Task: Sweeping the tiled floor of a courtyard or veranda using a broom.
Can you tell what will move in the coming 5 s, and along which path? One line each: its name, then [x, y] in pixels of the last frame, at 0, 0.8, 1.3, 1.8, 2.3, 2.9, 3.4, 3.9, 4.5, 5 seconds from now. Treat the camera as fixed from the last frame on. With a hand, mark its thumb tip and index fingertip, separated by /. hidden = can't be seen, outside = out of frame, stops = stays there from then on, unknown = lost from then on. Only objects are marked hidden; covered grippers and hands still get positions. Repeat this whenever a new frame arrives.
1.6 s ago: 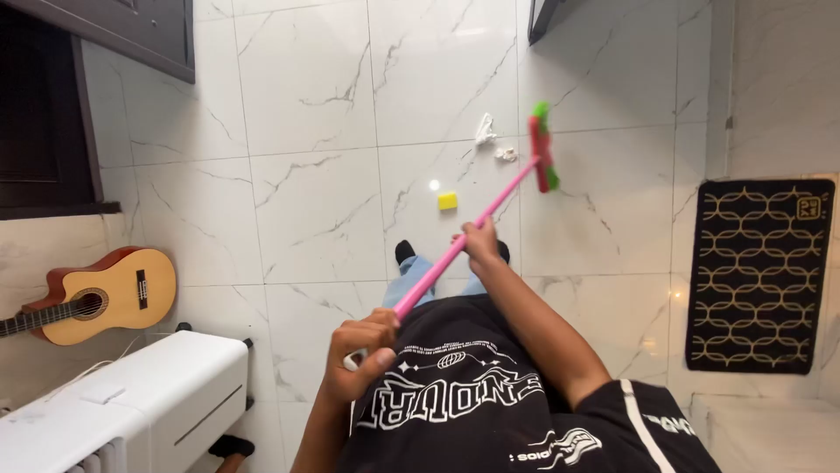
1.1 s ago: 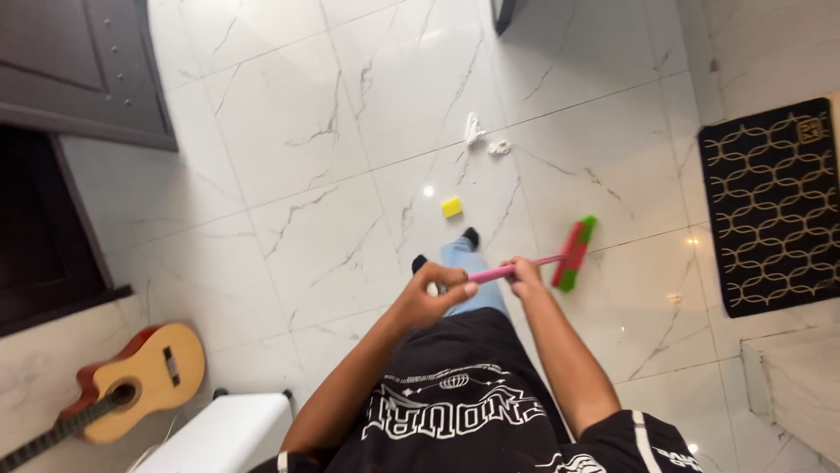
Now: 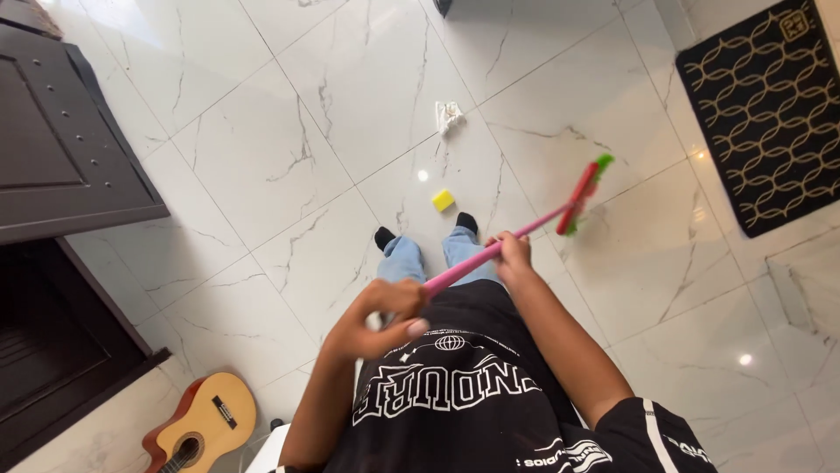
pink broom with red and green head: [514, 235] [365, 234] [459, 250] [608, 220] [546, 165] [517, 147] [485, 124] [443, 164] [435, 113] [381, 108]
small yellow block: [444, 200] [424, 197] [429, 177] stops
left hand: [423, 328]/[380, 326] [242, 356]/[197, 337] [272, 396]/[244, 360] [553, 278]/[515, 260] [493, 231]/[459, 235] [462, 299]/[430, 308] [452, 210]/[431, 229] [411, 316]/[393, 336] [395, 216]/[387, 229] [360, 270]/[338, 289]
right hand: [498, 233]/[511, 232] [379, 219]/[385, 219] [462, 236]/[479, 233] [592, 222]/[597, 222] [522, 172]/[526, 170] [483, 173]/[489, 166] [469, 137]/[474, 130] [433, 190]/[438, 183] [433, 134]/[441, 131] [386, 151]/[391, 147]

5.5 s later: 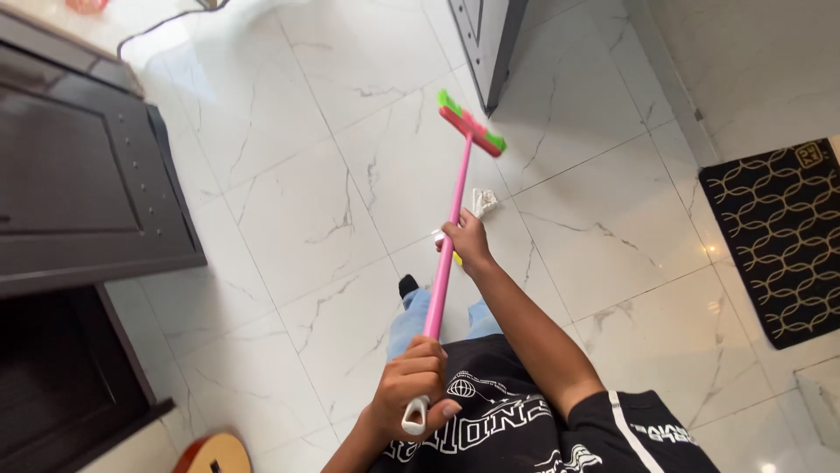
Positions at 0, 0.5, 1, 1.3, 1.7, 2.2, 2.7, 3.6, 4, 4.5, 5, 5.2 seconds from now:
pink broom with red and green head: [454, 217] [562, 228] [705, 161] [693, 122] outside outside outside outside outside outside outside outside
dark brown panelled door: [488, 43] [488, 43] [488, 43] [488, 43] [488, 43] [488, 43] outside outside outside stops
left hand: [458, 400]/[426, 398] [557, 407]/[549, 390] [789, 344]/[776, 320] [802, 287]/[795, 262] [801, 62]/[789, 60] [705, 17]/outside outside outside outside outside outside outside
right hand: [444, 226]/[448, 220] [547, 225]/[549, 215] [679, 176]/[670, 184] [665, 149]/[662, 154] [660, 18]/[655, 19] [696, 25]/[680, 25] outside outside outside outside outside outside

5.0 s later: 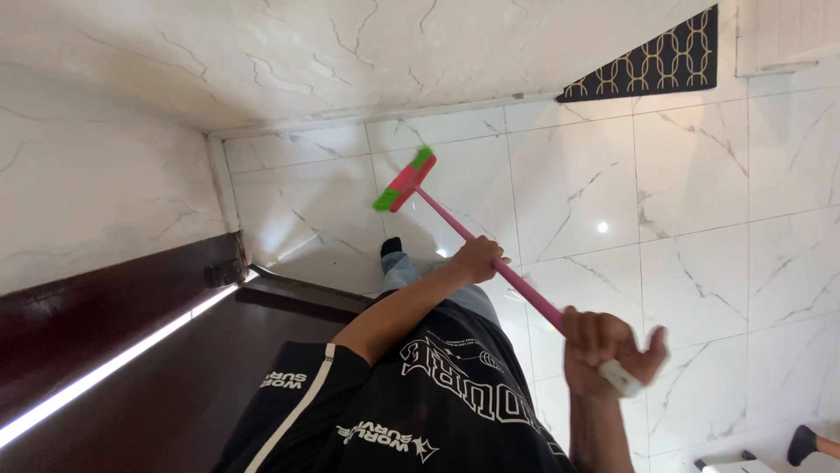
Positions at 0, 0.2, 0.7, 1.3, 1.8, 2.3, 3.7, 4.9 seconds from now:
pink broom with red and green head: [475, 243] [441, 235] [385, 225] [471, 256] [423, 247] [587, 280] [507, 247] [665, 354]
left hand: [508, 260]/[493, 264] [481, 259]/[468, 257] [406, 239]/[407, 232] [497, 291]/[493, 282] [444, 264]/[437, 261] [597, 314]/[594, 310] [487, 255]/[480, 254] [621, 393]/[610, 382]
right hand: [667, 332]/[607, 363] [665, 326]/[610, 365] [516, 257]/[498, 287] [672, 376]/[635, 416] [552, 293]/[546, 314] [803, 434]/[764, 462] [610, 305]/[589, 333] outside

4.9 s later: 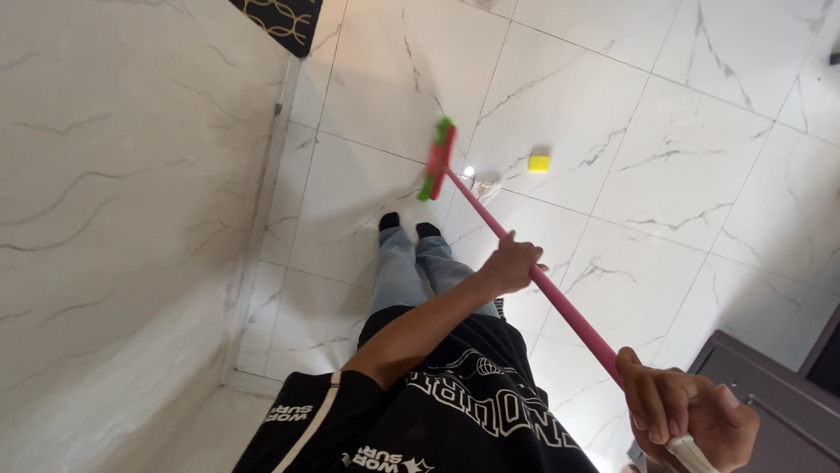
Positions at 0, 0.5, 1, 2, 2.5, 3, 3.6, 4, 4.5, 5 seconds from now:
pink broom with red and green head: [505, 238] [395, 167] [536, 252] [634, 245] [705, 271] [838, 51] [537, 89] [423, 47] [500, 75] [513, 162]
left hand: [546, 270]/[533, 270] [410, 188]/[401, 189] [541, 299]/[534, 294] [601, 281]/[596, 279] [653, 307]/[640, 296] outside/[814, 47] [613, 72]/[625, 57] outside/[774, 44] outside [677, 99]/[708, 115]
right hand: [729, 389]/[681, 429] [504, 238]/[482, 267] outside [749, 439]/[706, 435] outside [634, 174]/[627, 161] [466, 120]/[470, 118] [415, 65]/[394, 74] [414, 109]/[409, 108] [486, 149]/[488, 149]

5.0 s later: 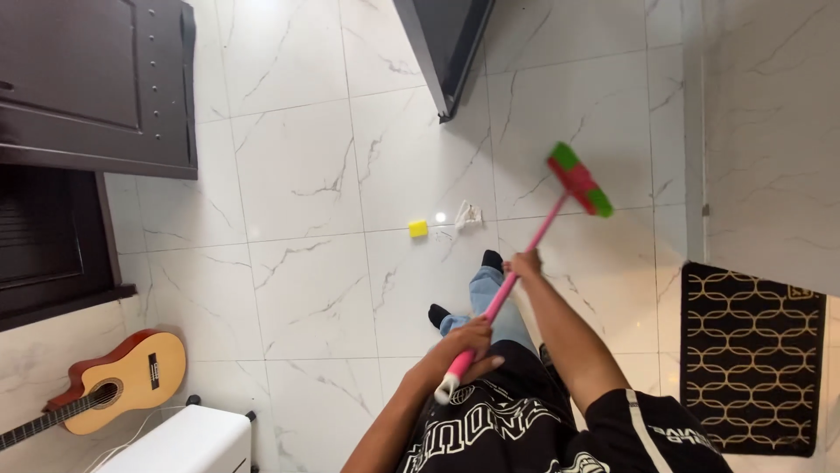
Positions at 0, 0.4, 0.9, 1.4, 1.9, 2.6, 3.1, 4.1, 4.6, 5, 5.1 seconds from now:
pink broom with red and green head: [525, 258] [472, 252] [531, 62] [463, 159] [365, 287] [445, 303] [343, 261] [440, 268] [286, 254] [272, 287] [285, 307]
left hand: [501, 361]/[471, 358] [447, 383]/[408, 384] [514, 156]/[495, 160] [457, 255]/[440, 263] [281, 418]/[279, 410] [365, 321]/[356, 328] [235, 324]/[220, 342] [352, 294]/[343, 305] [150, 302]/[133, 319] [70, 331]/[67, 328] [97, 336]/[95, 326]
right hand: [517, 256]/[513, 257] [460, 267]/[464, 257] [527, 86]/[536, 75] [463, 185]/[471, 162] [377, 292]/[389, 277] [461, 296]/[463, 294] [344, 265]/[358, 264] [449, 268]/[449, 268] [310, 252]/[310, 251] [348, 269]/[347, 267] [361, 291]/[363, 288]

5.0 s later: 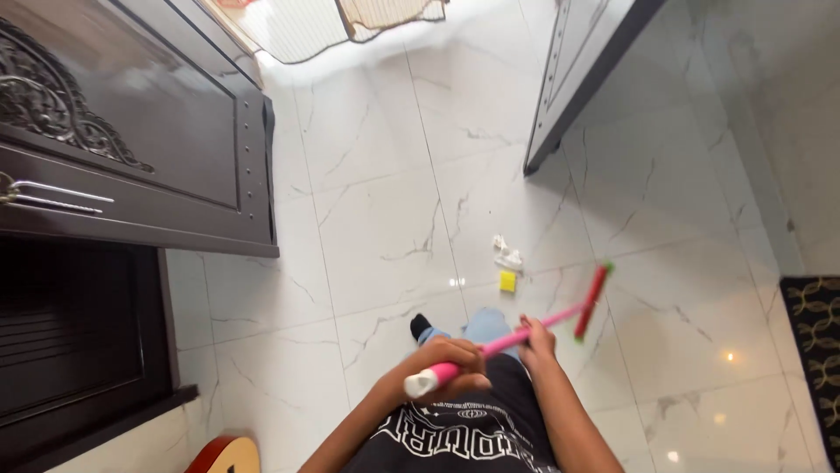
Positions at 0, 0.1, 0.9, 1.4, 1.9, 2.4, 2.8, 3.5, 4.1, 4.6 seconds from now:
pink broom with red and green head: [528, 332] [542, 353] [468, 237] [503, 220] [525, 212] [446, 210] [520, 241] [437, 189] [402, 71] [448, 105]
small yellow block: [508, 281] [508, 281] [512, 224] [475, 245] stops
white crumpled wrapper: [508, 260] [508, 260] [488, 241] [469, 224] stops
small crumpled white tissue: [499, 244] [499, 244] [493, 228] [470, 228] stops
left hand: [487, 378]/[463, 379] [506, 382]/[480, 375] [444, 245]/[422, 243] [455, 228]/[424, 219] [468, 209]/[464, 210] [366, 233]/[349, 250] [460, 207]/[439, 210] [391, 118]/[372, 106] outside [386, 32]/[369, 29]
right hand: [527, 317]/[524, 316] [545, 339]/[544, 336] [445, 250]/[441, 250] [475, 241]/[476, 245] [506, 226]/[525, 230] [420, 232]/[448, 234] [500, 266]/[510, 271] [439, 224]/[439, 222] [415, 131]/[429, 140] [452, 159]/[457, 164]

